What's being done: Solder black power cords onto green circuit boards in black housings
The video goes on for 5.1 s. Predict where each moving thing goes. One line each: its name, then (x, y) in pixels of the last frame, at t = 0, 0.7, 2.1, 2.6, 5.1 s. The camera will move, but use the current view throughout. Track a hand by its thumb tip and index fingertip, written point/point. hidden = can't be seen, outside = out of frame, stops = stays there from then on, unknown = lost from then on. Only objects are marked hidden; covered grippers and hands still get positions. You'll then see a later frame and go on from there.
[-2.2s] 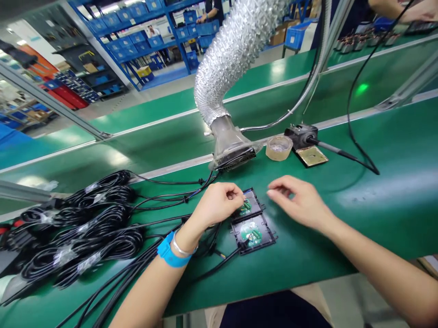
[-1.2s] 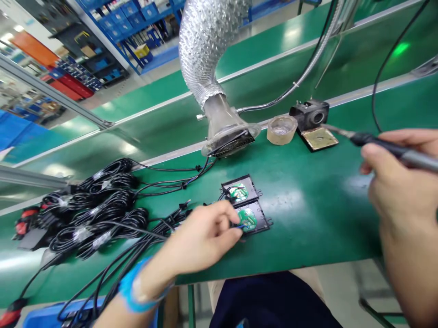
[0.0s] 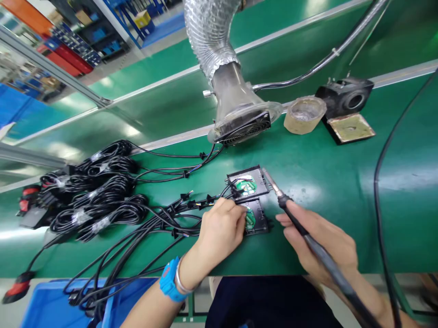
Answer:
soldering iron: (308, 239) (292, 245) (294, 244) (301, 273) (296, 254)
black housing with green circuit board: (252, 218) (253, 220) (254, 220) (253, 218) (252, 209)
left hand: (243, 213)/(246, 212) (244, 214)/(249, 214) (244, 214)/(247, 215) (244, 213)/(247, 216) (250, 218)/(254, 216)
right hand: (289, 229)/(286, 208) (289, 244)/(276, 236) (290, 243)/(276, 238) (293, 259)/(280, 253) (264, 225)/(261, 216)

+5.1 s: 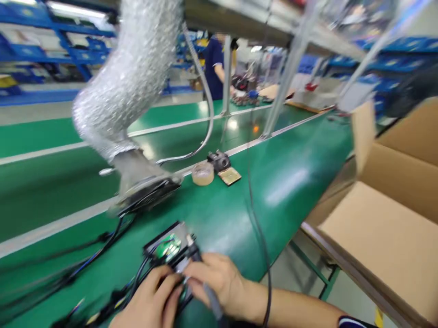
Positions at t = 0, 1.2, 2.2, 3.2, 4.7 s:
soldering iron: (207, 288) (189, 286) (184, 269) (184, 272) (183, 294)
black housing with green circuit board: (183, 272) (184, 281) stops
left hand: (179, 285)/(185, 279) (174, 285)/(177, 290) (171, 285)/(178, 284) (172, 282)/(176, 286) (173, 281)/(175, 288)
right hand: (193, 281)/(189, 273) (200, 279)/(187, 274) (217, 272)/(202, 271) (214, 275)/(199, 281) (214, 288)/(202, 298)

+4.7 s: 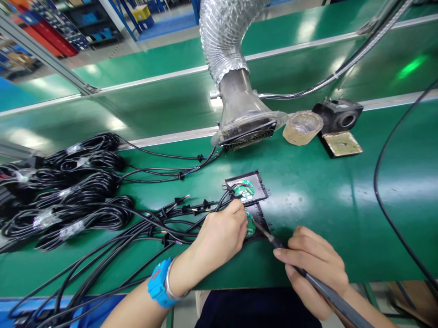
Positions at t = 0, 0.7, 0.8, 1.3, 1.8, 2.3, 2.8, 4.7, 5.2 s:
soldering iron: (309, 277) (378, 223) (392, 181) (351, 143) (432, 144) (380, 128) (369, 135) stops
bundled black cable: hidden hidden hidden hidden hidden hidden outside outside (157, 190)
black control box with red connector: hidden hidden hidden hidden hidden hidden outside outside (75, 209)
black power cord: (172, 233) (173, 231) (173, 232) (173, 232) (176, 233) (179, 234) (187, 234) (189, 240) (189, 240)
left hand: (244, 220)/(243, 224) (242, 219)/(242, 225) (241, 218)/(242, 223) (240, 218)/(242, 223) (238, 218)/(243, 223) (247, 229)/(246, 226) (170, 256)/(174, 244) unknown
right hand: (294, 260)/(280, 260) (341, 201)/(355, 177) (359, 166)/(380, 137) (342, 149)/(328, 135) (402, 134)/(392, 116) (350, 122)/(357, 123) (294, 212)/(294, 202) (236, 210)/(245, 203) (266, 207)/(286, 216)

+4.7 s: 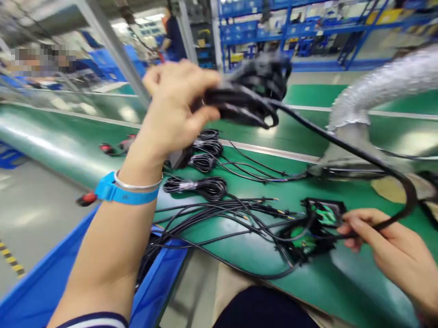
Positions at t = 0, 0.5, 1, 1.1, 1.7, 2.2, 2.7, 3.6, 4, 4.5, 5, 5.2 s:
black housing with green circuit board: (305, 241) (305, 241) (301, 244) (297, 248) (297, 248) (298, 249) (307, 253) (290, 248) (288, 249) (292, 246) stops
bundled black cable: (236, 91) (262, 181) (268, 181) (269, 181) (262, 180) (261, 181) (264, 182) (257, 181) stops
black control box with red connector: (178, 157) (195, 170) stops
left hand: (215, 109)/(210, 98) (269, 186)/(268, 177) (324, 271)/(330, 265) (315, 267)/(324, 265) (309, 269)/(327, 251) (316, 274)/(332, 250) (298, 265)/(301, 252) (305, 256)/(295, 254) (295, 251)/(292, 251) (291, 238)/(302, 239) (285, 237)/(293, 238) (287, 238)/(291, 239)
right hand: (354, 224)/(350, 224) (362, 239)/(379, 259) (362, 256)/(353, 251) (359, 257)/(350, 254) (345, 254)/(342, 263) (356, 263)/(335, 259) (348, 264)/(336, 259) (304, 251)/(302, 257) (301, 252)/(303, 261) (301, 250)/(305, 252) (298, 246)/(296, 249) (299, 245)/(300, 249)

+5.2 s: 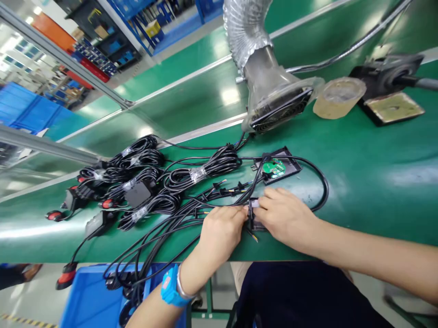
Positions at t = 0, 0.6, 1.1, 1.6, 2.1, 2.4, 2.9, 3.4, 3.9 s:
black housing with green circuit board: (261, 213) (270, 210) (271, 213) (269, 211) (269, 210) (273, 221) (273, 221) (271, 220) (274, 212)
left hand: (243, 215)/(249, 213) (243, 215)/(245, 221) (246, 215)/(249, 216) (248, 216)/(249, 219) (247, 218)/(248, 215) (280, 250)/(281, 227) (300, 249)/(303, 245) (238, 230)/(242, 221) (248, 222)/(254, 218)
right hand: (257, 215)/(260, 217) (250, 243)/(258, 227) (275, 230)/(272, 210) (255, 238)/(254, 208) (254, 268)/(253, 216) (418, 233)/(368, 237) (364, 229)/(336, 242) (282, 231)/(275, 224) (251, 242)/(250, 216)

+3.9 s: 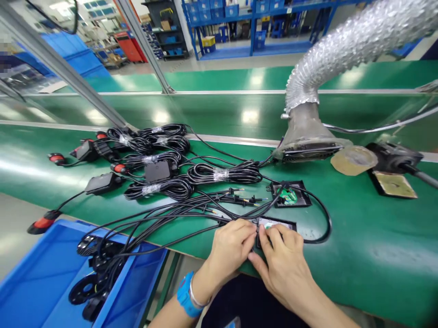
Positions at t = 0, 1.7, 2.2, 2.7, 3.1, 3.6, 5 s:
black housing with green circuit board: (276, 233) (269, 247) stops
bundled black cable: (222, 174) (174, 153) (185, 215) (189, 234) (195, 224) (190, 230) (182, 234)
bundled black cable: (154, 190) (154, 190) (154, 190) (154, 190) (154, 190) (154, 190) (159, 151)
black control box with red connector: (157, 170) (157, 170) (157, 170) (146, 183) (115, 178) (99, 241) (96, 247)
left hand: (253, 233)/(259, 232) (148, 165)/(156, 139) (157, 220)/(174, 210) (160, 248)/(178, 235) (170, 235)/(182, 222) (172, 235)/(177, 224) (173, 156)/(146, 139)
right hand: (250, 253)/(256, 228) (314, 218)/(302, 210) (228, 182)/(230, 185) (128, 197)/(156, 189) (108, 186)/(119, 189) (111, 217)/(108, 211) (287, 217)/(280, 207)

